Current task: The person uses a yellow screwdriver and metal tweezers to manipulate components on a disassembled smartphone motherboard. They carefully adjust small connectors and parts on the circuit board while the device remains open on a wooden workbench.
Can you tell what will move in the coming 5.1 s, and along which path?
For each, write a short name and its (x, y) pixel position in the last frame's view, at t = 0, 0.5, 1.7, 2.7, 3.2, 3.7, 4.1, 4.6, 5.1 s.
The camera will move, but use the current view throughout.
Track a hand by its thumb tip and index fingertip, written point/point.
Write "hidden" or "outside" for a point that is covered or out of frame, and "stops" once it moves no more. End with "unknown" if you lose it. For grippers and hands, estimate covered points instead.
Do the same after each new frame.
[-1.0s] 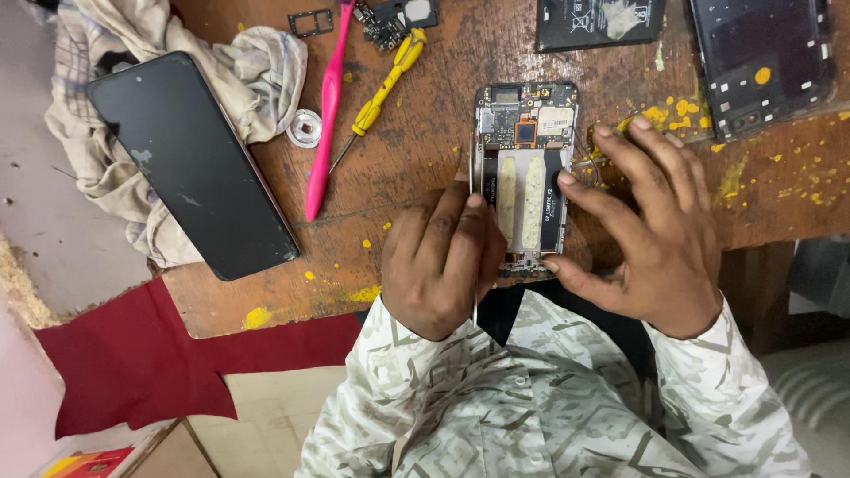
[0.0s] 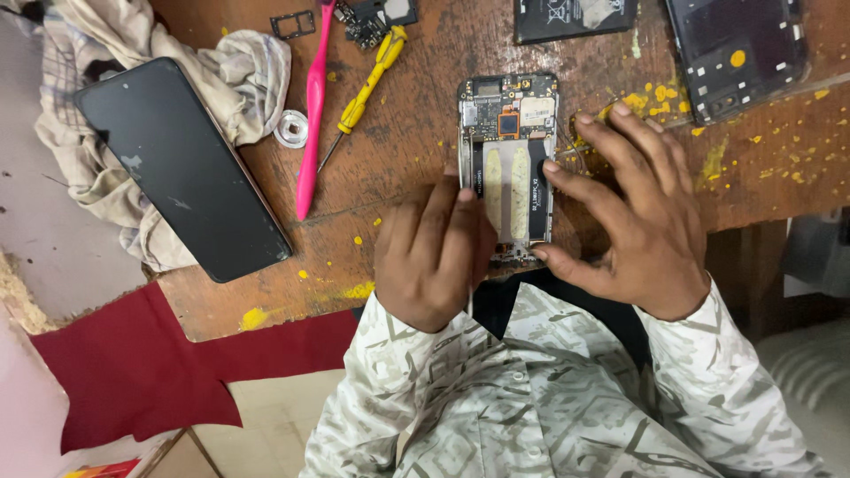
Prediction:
metal tweezers: (469, 212) (461, 220) (356, 195) (363, 188) (362, 183) (376, 177) (371, 172) (369, 163) (371, 162)
disassembled smartphone with exposed motherboard: (507, 169) (508, 172) (520, 139) (514, 154) stops
left hand: (468, 199)/(461, 185) (466, 201)/(456, 178) (382, 181)/(350, 169) (400, 183)/(367, 169) (392, 172)/(369, 160) (404, 168)/(382, 151) (398, 162)/(381, 149) (393, 153)/(380, 144) (395, 151)/(383, 144)
right hand: (535, 248)/(550, 170) (540, 254)/(558, 168) (535, 256)/(590, 145) (543, 249)/(588, 158) (541, 249)/(584, 168) stops

